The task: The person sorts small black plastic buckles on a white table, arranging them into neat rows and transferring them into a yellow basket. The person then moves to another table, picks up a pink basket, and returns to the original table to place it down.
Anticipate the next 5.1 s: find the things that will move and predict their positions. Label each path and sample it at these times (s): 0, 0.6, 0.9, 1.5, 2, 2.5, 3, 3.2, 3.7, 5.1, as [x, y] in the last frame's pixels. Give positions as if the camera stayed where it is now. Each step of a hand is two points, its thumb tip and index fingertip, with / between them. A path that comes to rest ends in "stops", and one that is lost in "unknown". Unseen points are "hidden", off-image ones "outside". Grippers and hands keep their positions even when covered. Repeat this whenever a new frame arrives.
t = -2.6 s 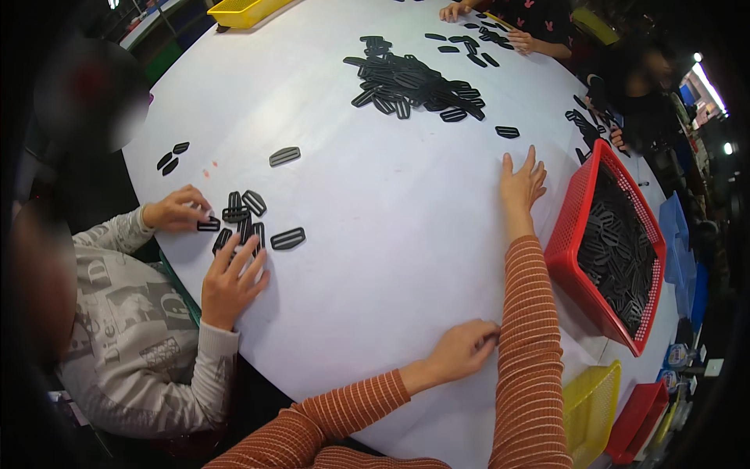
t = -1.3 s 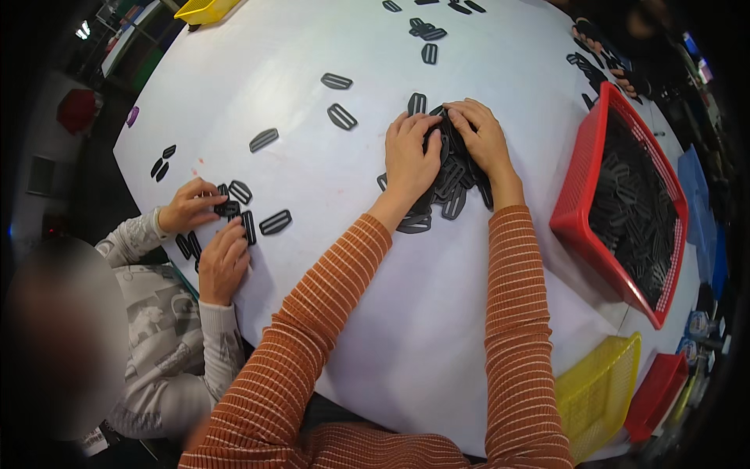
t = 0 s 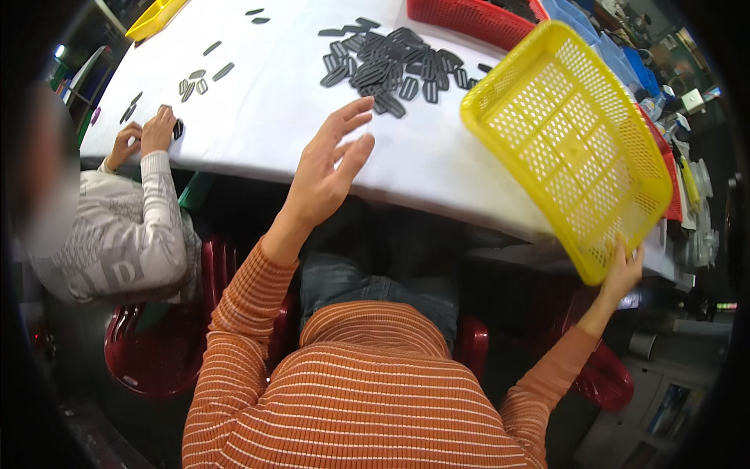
yellow plastic basket: [571, 147] [406, 273] [402, 288] [400, 262] stops
black plastic buckle: hidden hidden hidden [388, 106] [375, 108] [406, 144] stops
black plastic buckle: hidden hidden hidden [426, 91] [426, 91] [434, 114] [442, 136] [459, 159] stops
black plastic buckle: hidden hidden hidden [406, 88] [406, 88] [406, 88] [410, 92] [429, 127] [423, 138] [423, 138]
left hand: [363, 142]/[361, 102] [310, 298]/[312, 268] [307, 310]/[312, 282] [304, 230]/[298, 201] [369, 133]/[374, 104] [406, 116]/[409, 97] [405, 107]/[404, 93] [417, 111]/[418, 109] [425, 88]/[430, 71] [408, 77]/[409, 75]
right hand: [618, 236]/[629, 229] [500, 309]/[520, 272] [495, 322]/[515, 283] [487, 252]/[498, 224] [426, 172]/[433, 146] [447, 129]/[450, 115] [450, 137]/[451, 124] [446, 105]/[451, 86] [445, 102]/[449, 79] [472, 112]/[476, 100]

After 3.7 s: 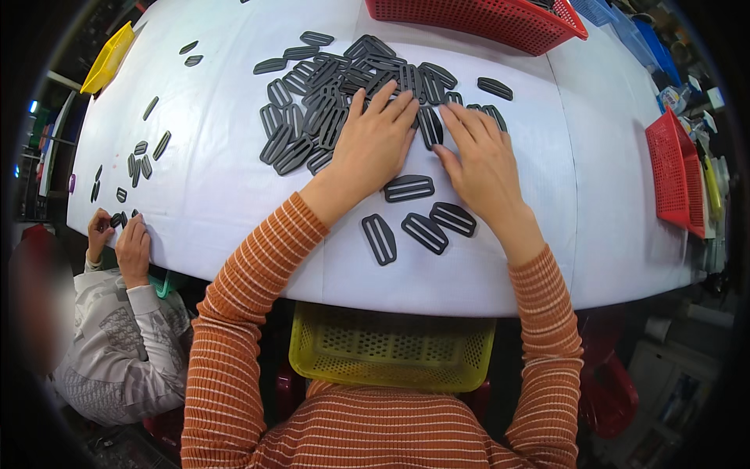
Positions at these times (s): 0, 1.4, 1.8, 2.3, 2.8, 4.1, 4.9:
black plastic buckle: [424, 232] [424, 232] [424, 232] [424, 232] [424, 232] [430, 272] [431, 269]
black plastic buckle: [379, 238] [379, 238] [379, 238] [379, 238] [379, 238] [381, 268] [384, 260]
black plastic buckle: hidden [472, 143] [460, 156] [460, 156] [460, 156] [460, 156] hidden
black plastic buckle: [495, 117] [495, 117] [498, 127] [486, 161] [486, 161] [486, 161] hidden
black plastic buckle: [495, 88] [495, 88] [495, 88] [502, 89] [507, 145] [496, 174] hidden
left hand: [407, 132]/[412, 103] [378, 134]/[381, 127] [379, 137]/[382, 129] [382, 136]/[386, 130] [390, 137]/[391, 130] [353, 257]/[362, 238] [373, 224]/[372, 196]
right hand: [436, 152]/[440, 117] [473, 162]/[480, 144] [499, 139]/[504, 129] [508, 99]/[510, 91] [510, 142]/[512, 127] [441, 282]/[442, 267] [424, 182]/[418, 156]

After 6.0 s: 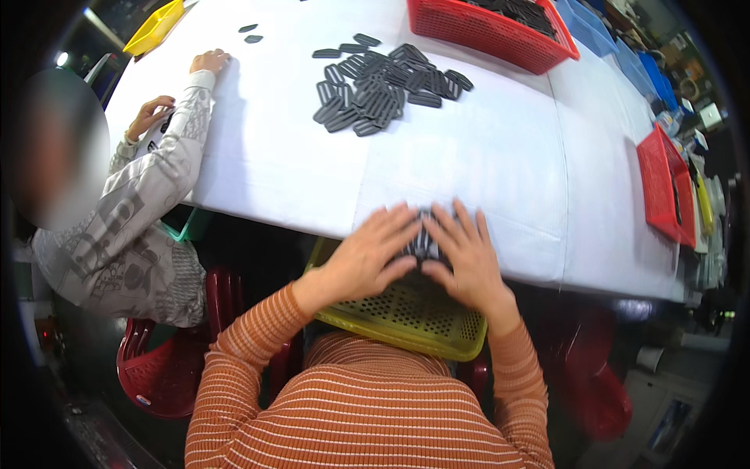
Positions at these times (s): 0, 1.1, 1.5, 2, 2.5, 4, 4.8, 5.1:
black plastic buckle: hidden [457, 201] [450, 220] [450, 225] [437, 227] [448, 235] stops
black plastic buckle: hidden hidden hidden hidden hidden [413, 207] [412, 189] [412, 189]
black plastic buckle: hidden hidden hidden hidden [375, 122] [375, 122] [400, 132] [396, 146]
left hand: [408, 258]/[419, 223] [456, 204]/[473, 180] [440, 222]/[451, 205] [450, 233]/[441, 214] [431, 223]/[435, 203] [399, 196]/[402, 176] [391, 143]/[392, 130] [387, 140]/[387, 135]
right hand: [424, 266]/[428, 222] [481, 196]/[488, 173] [473, 164]/[473, 149] [478, 166]/[476, 154] [484, 166]/[482, 154] [450, 140]/[446, 129] [456, 151]/[461, 142] [425, 121]/[425, 112]

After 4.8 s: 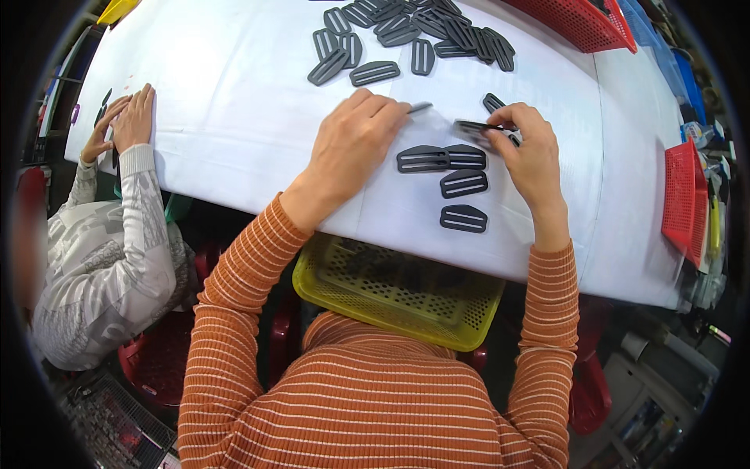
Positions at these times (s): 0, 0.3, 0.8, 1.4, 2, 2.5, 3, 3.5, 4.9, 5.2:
black plastic buckle: [422, 159] [422, 159] [422, 159] [405, 170] [391, 174] [394, 167] [389, 158] [387, 153] hidden hidden
black plastic buckle: [416, 108] [408, 123] [397, 101] [397, 101] [397, 101] [397, 101] [397, 101] hidden hidden hidden
black plastic buckle: [374, 73] [374, 73] [402, 73] [397, 72] [398, 73] [398, 73] [398, 73] hidden hidden hidden
black plastic buckle: hidden hidden hidden hidden hidden hidden hidden hidden [381, 87] [393, 119]
left hand: [403, 123]/[406, 106] [398, 115]/[398, 107] [388, 80]/[396, 71] [400, 151]/[424, 76] [389, 169]/[414, 73] [399, 161]/[415, 75] [406, 156]/[412, 74] [441, 140]/[439, 76] [376, 114]/[385, 92] [375, 131]/[383, 110]
right hand: [483, 135]/[490, 125] [449, 95]/[450, 83] [481, 94]/[478, 87] [487, 132]/[484, 119] [503, 102]/[499, 88] [458, 162]/[461, 140] [498, 116]/[502, 102] [448, 100]/[459, 72] [476, 109]/[468, 98] [436, 113]/[429, 88]

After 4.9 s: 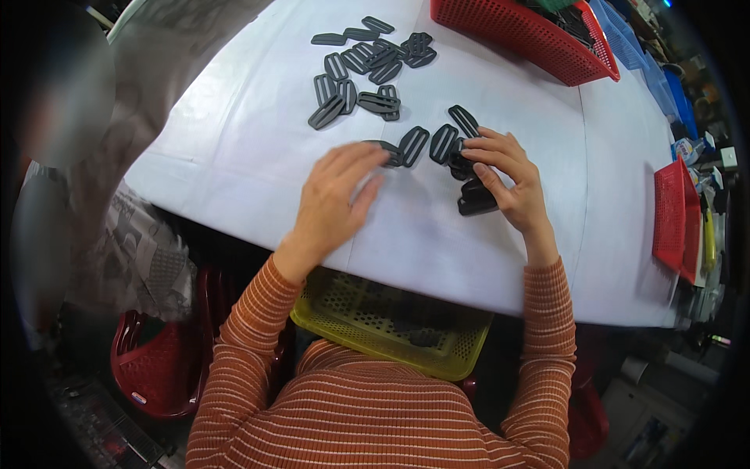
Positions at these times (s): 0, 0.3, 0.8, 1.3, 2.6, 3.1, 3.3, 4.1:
black plastic buckle: [381, 154] [393, 183] [405, 227] [405, 227] [405, 227] [405, 227] [405, 227] [414, 234]
black plastic buckle: [412, 147] [412, 147] [411, 177] hidden [400, 180] stops
black plastic buckle: [464, 121] [464, 121] [464, 121] [470, 122] [510, 145] [509, 141] [512, 144] hidden
left hand: [375, 177]/[384, 154] [374, 191]/[382, 170] [407, 186]/[413, 158] [439, 176]/[443, 155] [372, 184]/[380, 168] [369, 174]/[379, 157] [370, 174]/[380, 157] [416, 237]/[415, 226]
right hand: [475, 167]/[467, 156] [434, 172]/[428, 147] [486, 150]/[482, 137] [473, 132]/[474, 123] [509, 189]/[509, 178] [511, 162]/[510, 154] [497, 222]/[499, 201] [447, 144]/[444, 115]

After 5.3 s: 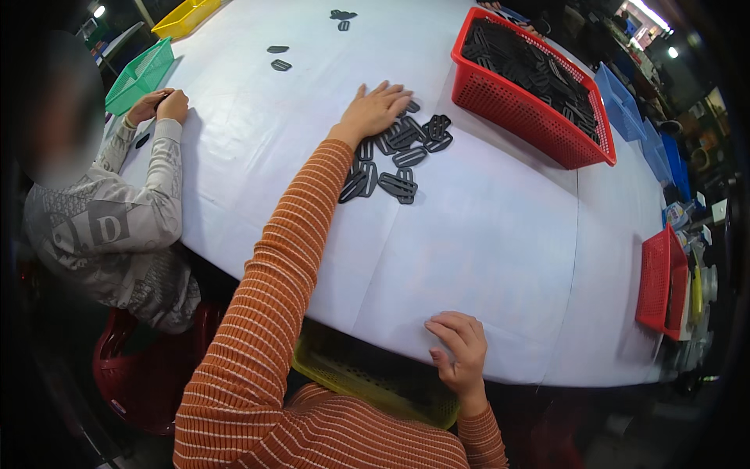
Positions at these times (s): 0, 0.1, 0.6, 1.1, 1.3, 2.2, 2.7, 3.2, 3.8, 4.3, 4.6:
pile of black plastic buckles: [393, 143] [413, 156] [489, 221] stops
black plastic buckle: hidden hidden [493, 144] [466, 152] [432, 180] [392, 291] [386, 294] [379, 297] stops
black plastic buckle: hidden hidden [454, 289] [454, 289] [454, 290] [458, 310] [459, 320] stops
black plastic buckle: hidden hidden [445, 262] [445, 262] [445, 262] [447, 272] [443, 301] stops
black plastic buckle: hidden hidden hidden hidden hidden hidden hidden [479, 226] [488, 276] [491, 284] [488, 297]
left hand: [403, 102]/[406, 92] [433, 118]/[434, 112] [482, 154]/[485, 150] [466, 170]/[470, 154] [427, 195]/[433, 182] [385, 294]/[393, 275] [406, 285]/[419, 266] [437, 258]/[444, 250] [415, 244]/[423, 235] [431, 250]/[446, 242] [449, 229]/[464, 220]
right hand: [424, 345]/[431, 327] [421, 348]/[428, 328] outside [451, 372]/[441, 361] [449, 307]/[467, 290] [435, 278]/[451, 264] [458, 259]/[469, 242] [469, 245]/[482, 238] [474, 285]/[485, 268] [495, 297]/[492, 278] [495, 291]/[494, 281]

